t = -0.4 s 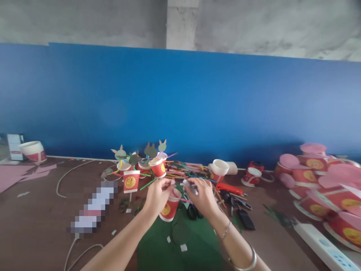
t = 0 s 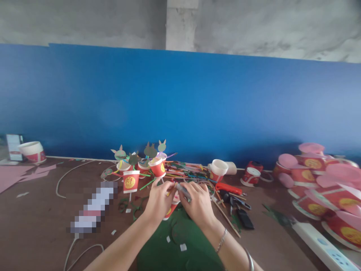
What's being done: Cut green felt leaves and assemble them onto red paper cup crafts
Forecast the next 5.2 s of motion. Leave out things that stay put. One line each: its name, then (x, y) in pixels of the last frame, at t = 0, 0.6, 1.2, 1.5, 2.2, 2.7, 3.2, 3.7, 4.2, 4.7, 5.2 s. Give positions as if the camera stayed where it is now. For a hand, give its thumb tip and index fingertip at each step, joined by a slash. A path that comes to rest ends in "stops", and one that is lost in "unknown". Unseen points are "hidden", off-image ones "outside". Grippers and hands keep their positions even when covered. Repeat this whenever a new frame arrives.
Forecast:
red paper cup with straws: (172, 207) (175, 199) (177, 201) (177, 201) (178, 202) (174, 198) (173, 197) (168, 201) (165, 203) (174, 221) (180, 230)
small silver stapler: (184, 192) (186, 193) (187, 193) (187, 192) (187, 191) (192, 186) (190, 189) (206, 199) (206, 199) hidden hidden
left hand: (176, 188)/(178, 190) (175, 190)/(175, 193) (175, 192)/(176, 199) (175, 191)/(176, 197) (176, 192)/(176, 198) (174, 187)/(176, 188) (174, 186)/(175, 188) (172, 182)/(172, 186) (170, 181)/(170, 183) (181, 199)/(183, 195) (189, 204)/(187, 202)
right hand: (182, 191)/(179, 186) (181, 193)/(181, 193) (180, 192)/(182, 199) (180, 193)/(181, 198) (183, 193)/(186, 199) (193, 187)/(192, 187) (191, 190)/(190, 188) (184, 220)/(179, 219) (185, 221)/(176, 220) (188, 185)/(185, 179) (185, 186)/(186, 179)

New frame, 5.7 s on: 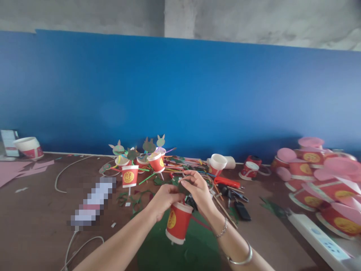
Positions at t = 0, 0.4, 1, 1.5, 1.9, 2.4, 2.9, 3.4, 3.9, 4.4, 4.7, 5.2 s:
red paper cup with straws: (179, 223) (178, 223) (177, 219) (176, 217) (178, 213) (178, 212) (178, 220) (180, 222) (180, 214) (180, 213) (178, 213) (184, 196)
round green cutout: (183, 186) (183, 185) (180, 183) (180, 183) (179, 178) (181, 182) (182, 183) (184, 184) (177, 181) (178, 181) (178, 181) (188, 171)
left hand: (187, 197)/(183, 197) (187, 195)/(181, 199) (183, 190)/(178, 196) (183, 188)/(179, 195) (182, 187)/(182, 184) (183, 187)/(178, 191) (185, 188)/(175, 192) (186, 189)/(178, 195) (180, 182)/(177, 191) (181, 184)/(178, 189) (181, 184)/(181, 186) (176, 192)/(177, 181)
right hand: (183, 181)/(185, 173) (182, 180)/(187, 174) (184, 178)/(186, 181) (184, 178)/(185, 180) (181, 184)/(180, 187) (181, 188)/(180, 189) (180, 191)/(179, 192) (182, 191)/(179, 190) (181, 189)/(183, 191) (175, 212)/(177, 184) (175, 211)/(174, 187) (179, 194)/(184, 187)

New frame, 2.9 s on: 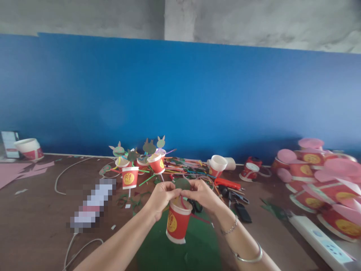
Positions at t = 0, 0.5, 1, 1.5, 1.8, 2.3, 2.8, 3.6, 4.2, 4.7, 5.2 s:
red paper cup with straws: (178, 222) (180, 224) (180, 216) (180, 215) (178, 215) (184, 198) (183, 198) (187, 203) (181, 194) (182, 198) (178, 211)
round green cutout: (182, 184) (184, 185) (177, 182) (178, 183) (178, 183) (188, 172) (191, 176) (189, 185) (180, 168) (178, 170) (176, 181)
left hand: (185, 190)/(175, 194) (186, 191)/(178, 196) (180, 184)/(177, 192) (181, 185)/(178, 190) (182, 185)/(182, 187) (176, 194)/(177, 182) (178, 194)/(181, 189) (175, 203)/(186, 199) (172, 191)/(174, 187) (172, 184)/(175, 184) (183, 194)/(185, 189)
right hand: (180, 192)/(179, 193) (182, 192)/(179, 192) (181, 191)/(183, 192) (175, 214)/(178, 186) (175, 213)/(174, 189) (180, 195)/(184, 189) (181, 186)/(181, 192) (182, 195)/(184, 198) (183, 184)/(184, 180) (180, 202)/(182, 178) (180, 216)/(182, 196)

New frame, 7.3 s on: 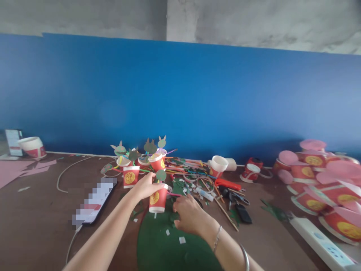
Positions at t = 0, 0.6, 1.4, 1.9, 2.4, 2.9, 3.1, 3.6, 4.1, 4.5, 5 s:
red paper cup with straws: (158, 199) (158, 200) (160, 207) stops
thin tape roll: hidden hidden hidden (200, 183) (201, 184) (187, 177) (186, 176) (182, 180) (182, 179) (183, 187) (197, 181)
small green leaf cutout: hidden hidden (178, 188) (173, 186) (173, 186) (182, 193) (183, 195) (175, 189) hidden hidden hidden
left hand: (164, 184)/(157, 179) (163, 179)/(161, 170) (177, 187)/(175, 190) (175, 187)/(174, 190) (175, 186)/(174, 189) (182, 199)/(185, 200) (184, 203)/(187, 205) (180, 190)/(181, 192) (174, 189)/(178, 190) (175, 192)/(179, 195) (175, 176)/(171, 182)
right hand: (174, 222)/(174, 213) (175, 215)/(175, 213) (181, 189)/(180, 195) (208, 184)/(205, 189) (207, 191)/(206, 196) (188, 180)/(186, 183) (186, 181)/(185, 185) (184, 184)/(182, 188) (183, 188)/(179, 189) (180, 187)/(183, 195) (198, 187)/(196, 190)

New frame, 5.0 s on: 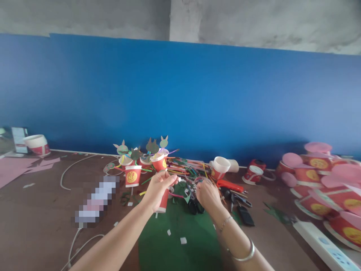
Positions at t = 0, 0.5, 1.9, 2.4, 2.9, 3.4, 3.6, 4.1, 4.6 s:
left hand: (177, 176)/(173, 182) (181, 180)/(174, 187) (176, 188)/(182, 191) (177, 187)/(182, 191) (178, 188)/(183, 194) (183, 190)/(180, 194) (182, 189)/(180, 194) (178, 184)/(176, 190) (179, 184)/(179, 189)
right hand: (199, 187)/(198, 191) (183, 183)/(184, 188) (182, 191)/(182, 195) (183, 189)/(182, 190) (180, 191)/(182, 194) (184, 188)/(184, 193) (184, 188)/(183, 192) (187, 184)/(183, 185) (184, 186)/(183, 191)

